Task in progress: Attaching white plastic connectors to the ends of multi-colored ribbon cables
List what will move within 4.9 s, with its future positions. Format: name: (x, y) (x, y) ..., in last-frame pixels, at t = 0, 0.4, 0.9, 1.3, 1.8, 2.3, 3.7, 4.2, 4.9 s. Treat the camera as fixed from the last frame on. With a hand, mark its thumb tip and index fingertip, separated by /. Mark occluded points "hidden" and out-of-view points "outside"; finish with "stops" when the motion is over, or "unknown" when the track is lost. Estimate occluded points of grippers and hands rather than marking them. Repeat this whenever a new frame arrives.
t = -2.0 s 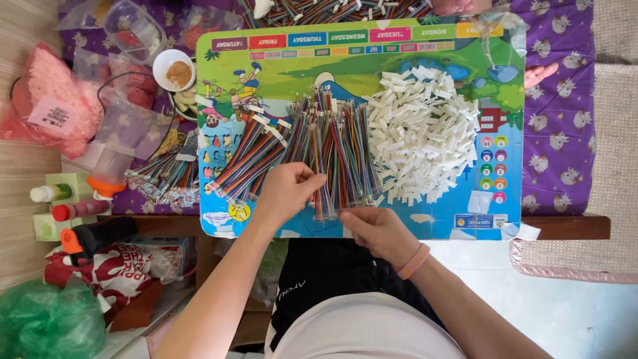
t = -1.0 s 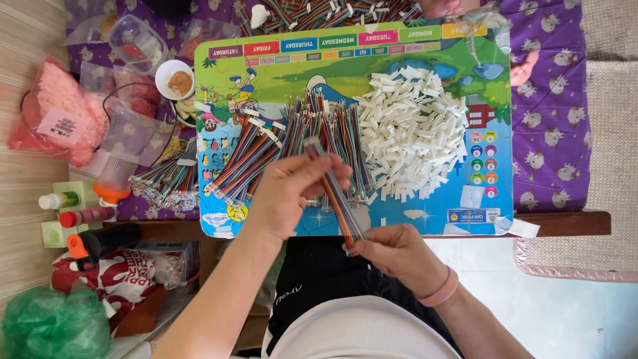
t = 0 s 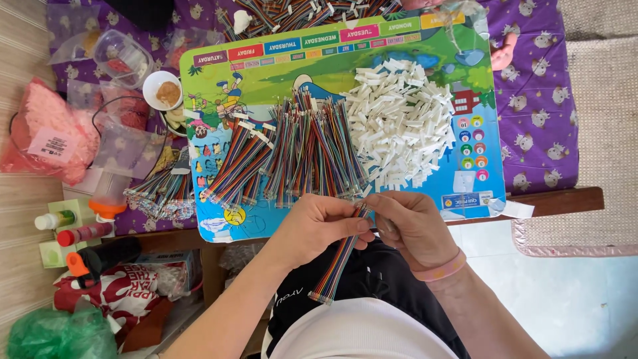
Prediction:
multi-colored ribbon cable: (342, 253) (336, 254) (345, 262) (337, 264) (334, 255) (345, 259) (318, 252) stops
handful of white connectors: hidden hidden hidden hidden (385, 219) hidden hidden hidden (410, 233)
left hand: (370, 226)/(373, 229) (367, 224)/(370, 226) (375, 232)/(376, 237) (369, 232)/(372, 237) (366, 229)/(369, 233) (375, 239)/(379, 239) (365, 251)/(368, 254) stops
right hand: (370, 199)/(363, 210) (373, 202)/(366, 208) (371, 204)/(364, 210) (375, 208)/(366, 220) (389, 217)/(375, 196) (377, 219)/(367, 211) (388, 237)/(379, 234) stops

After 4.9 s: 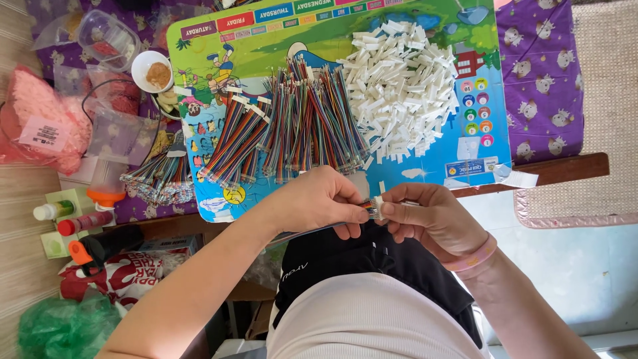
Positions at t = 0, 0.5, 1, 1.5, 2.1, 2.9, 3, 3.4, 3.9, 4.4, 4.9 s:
multi-colored ribbon cable: (317, 228) (313, 237) (338, 224) (354, 202) hidden hidden hidden hidden hidden hidden hidden
multi-colored ribbon cable: hidden hidden hidden hidden hidden (323, 153) (326, 155) (332, 193) (348, 232) (347, 225) (348, 236)
handful of white connectors: (409, 203) (409, 205) (408, 206) (392, 203) (377, 200) hidden hidden hidden hidden hidden hidden
left hand: (366, 218)/(369, 223) (372, 217)/(375, 228) (366, 210)/(366, 231) (365, 207)/(360, 226) (307, 167)/(300, 182) (356, 186)/(360, 187) (358, 180)/(361, 178) (334, 139)/(343, 140) (378, 198)/(381, 199) (372, 192)/(378, 192) (381, 202)/(381, 205)
right hand: (382, 210)/(378, 207) (379, 212)/(377, 206) (376, 212)/(374, 206) (371, 200)/(370, 198) (374, 181)/(360, 183) (351, 205)/(349, 206) (351, 206)/(350, 209) (363, 219)/(356, 222) (376, 169)/(380, 190) (382, 167)/(376, 179) (371, 171)/(368, 183)

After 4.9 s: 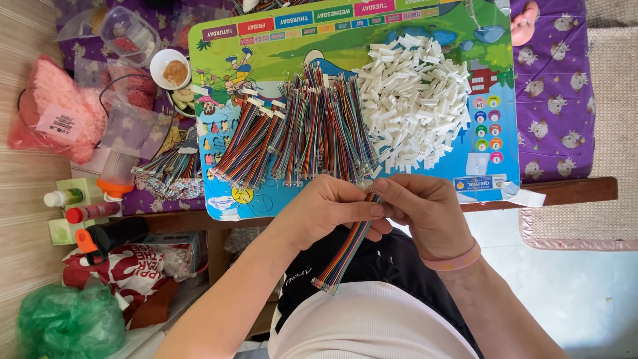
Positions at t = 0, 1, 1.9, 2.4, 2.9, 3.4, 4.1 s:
multi-colored ribbon cable: (349, 244) (331, 224) (336, 236) (324, 234) (330, 229) stops
white plastic connector: hidden (379, 190) (379, 212) (386, 218) (395, 216) (392, 216) (388, 210)
left hand: (384, 213)/(384, 216) (373, 197)/(377, 200) (382, 227)/(384, 227) (376, 231)/(375, 234) (383, 226)/(380, 231) stops
right hand: (376, 182)/(372, 193) (390, 200)/(382, 177) (385, 225)/(375, 219) (394, 224)/(383, 214) (402, 218)/(392, 210) (399, 218)/(387, 210) (394, 214)/(389, 209)

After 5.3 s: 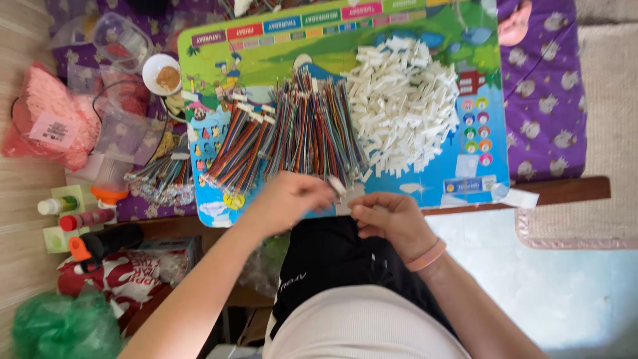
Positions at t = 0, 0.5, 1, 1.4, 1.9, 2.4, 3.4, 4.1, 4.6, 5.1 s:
multi-colored ribbon cable: hidden (326, 151) (328, 160) (343, 155) (329, 185) (332, 220) (320, 238) (329, 246) (323, 253) (315, 241)
white plastic connector: hidden hidden hidden hidden hidden hidden (366, 207) (376, 225) (372, 231) (373, 223)
left hand: (330, 190)/(336, 199) (329, 195)/(324, 204) (338, 170)/(336, 181) (366, 191)/(368, 200) (327, 137)/(338, 139) (365, 197)/(365, 200) (360, 223)/(364, 225) (372, 247)/(378, 245) (367, 250)/(371, 251) (362, 239)/(361, 242)
right hand: (354, 211)/(353, 207) (337, 197)/(345, 202) (344, 199)/(338, 209) (356, 210)/(352, 218) (355, 239)/(344, 244) (363, 170)/(358, 187) (369, 211)/(362, 201) (374, 219)/(364, 207) (376, 236)/(367, 231) (380, 225)/(371, 220)

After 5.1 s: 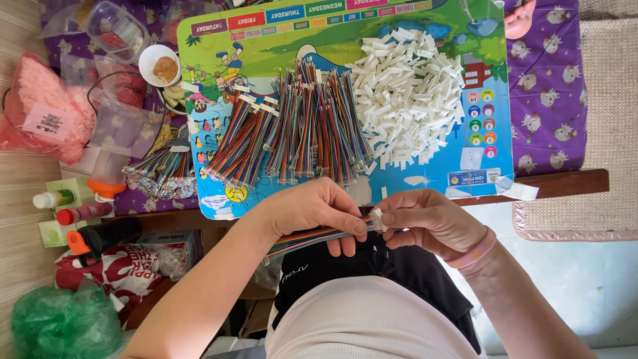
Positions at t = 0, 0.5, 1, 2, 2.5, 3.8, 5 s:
white plastic connector: (377, 218) (376, 219) (373, 224) (376, 221) (375, 222) (374, 220) (363, 220)
left hand: (367, 235)/(366, 237) (366, 235)/(366, 237) (364, 240)/(363, 243) (362, 237)/(362, 238) (365, 238)/(364, 240) (366, 231)/(368, 236) (356, 227)/(359, 237)
right hand: (384, 220)/(374, 215) (386, 222)/(374, 217) (380, 226)/(371, 218) (383, 222)/(376, 216) (384, 226)/(375, 217) (375, 225)/(374, 220) (363, 225)/(361, 219)

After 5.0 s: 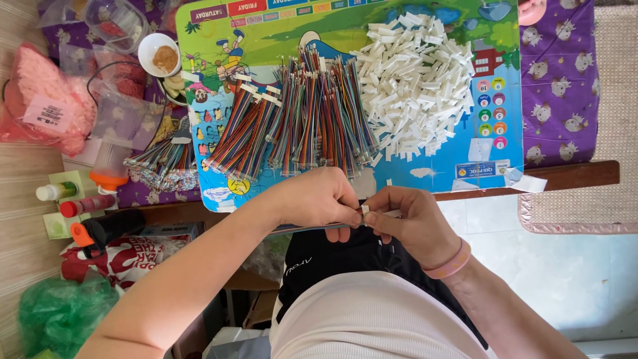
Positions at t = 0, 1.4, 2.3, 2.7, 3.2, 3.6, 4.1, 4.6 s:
multi-colored ribbon cable: hidden (344, 141) (334, 138) (340, 163) (362, 224) (355, 227) stops
left hand: (358, 220)/(361, 231) (346, 171)/(349, 172) (353, 139)/(361, 132) (326, 110)/(339, 106) (394, 193)/(393, 197) (390, 197)/(390, 205) (389, 190)/(388, 196) (386, 193)/(386, 191)
right hand: (365, 218)/(364, 212) (359, 178)/(362, 180) (366, 189)/(367, 198) (368, 210)/(362, 220) (390, 163)/(382, 167) (388, 169)/(382, 173) (394, 166)/(380, 172) (395, 164)/(390, 188)

